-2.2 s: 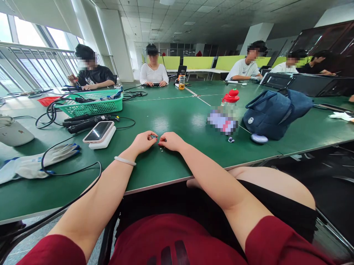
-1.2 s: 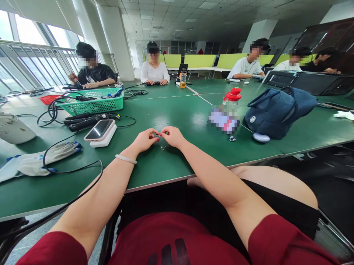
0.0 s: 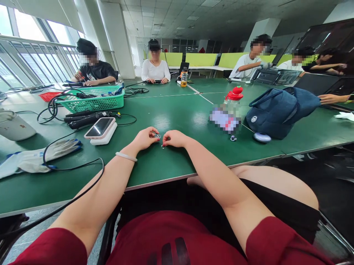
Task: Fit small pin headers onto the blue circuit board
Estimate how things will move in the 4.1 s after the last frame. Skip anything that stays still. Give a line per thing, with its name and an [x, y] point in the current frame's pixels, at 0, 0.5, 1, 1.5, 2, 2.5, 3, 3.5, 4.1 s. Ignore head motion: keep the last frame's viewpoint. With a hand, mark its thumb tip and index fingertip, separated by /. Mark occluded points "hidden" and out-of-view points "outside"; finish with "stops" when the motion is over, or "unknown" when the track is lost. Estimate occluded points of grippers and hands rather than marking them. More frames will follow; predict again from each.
small pin header: [163, 146] [163, 146] [163, 146] [163, 146] [163, 146] [163, 146] [163, 146] [163, 144] [163, 133]
left hand: [159, 139]/[158, 135] [162, 141]/[159, 136] [162, 137]/[157, 133] [161, 137]/[157, 133] [159, 134]/[156, 131] [161, 135]/[155, 131] [160, 132]/[154, 131] [160, 132]/[153, 131] [161, 140]/[156, 135]
right hand: [163, 145]/[164, 145] [159, 135]/[160, 137] [159, 134]/[160, 135] [160, 148]/[165, 145] [158, 143]/[157, 144] [160, 131]/[161, 132] [159, 131]/[158, 131] [163, 145]/[165, 143] [164, 133]/[165, 135]

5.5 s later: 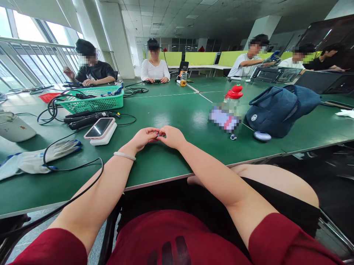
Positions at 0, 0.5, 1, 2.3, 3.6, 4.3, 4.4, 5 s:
left hand: [162, 135]/[161, 132] [141, 132]/[144, 129] [134, 135]/[134, 132] [158, 133]/[159, 131] [157, 134]/[159, 134] [160, 136]/[161, 136] stops

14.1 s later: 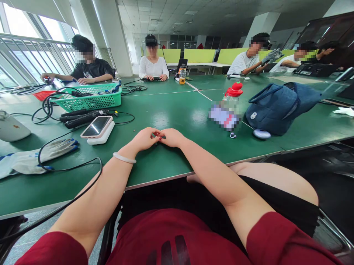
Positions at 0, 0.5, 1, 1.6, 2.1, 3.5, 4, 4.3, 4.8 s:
left hand: [160, 138]/[161, 136] [160, 138]/[161, 136] [160, 138]/[161, 135] [160, 138]/[161, 136] [160, 139]/[161, 136] [156, 137]/[160, 132] [158, 133]/[159, 129] [161, 132]/[161, 130] [150, 132]/[153, 129]
right hand: [158, 140]/[156, 140] [158, 140]/[157, 140] [158, 140]/[157, 140] [158, 140]/[157, 141] [158, 140]/[156, 140] [158, 139]/[156, 138] [156, 134]/[158, 137] [157, 133]/[161, 137] [156, 141]/[154, 139]

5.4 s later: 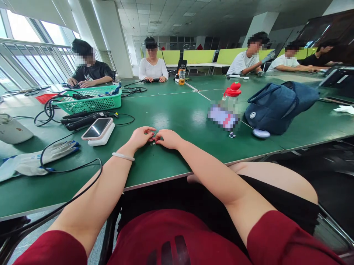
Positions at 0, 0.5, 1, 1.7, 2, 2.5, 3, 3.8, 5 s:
right hand: [156, 142]/[156, 142] [157, 134]/[158, 137] [158, 128]/[159, 134] [157, 129]/[160, 133] stops

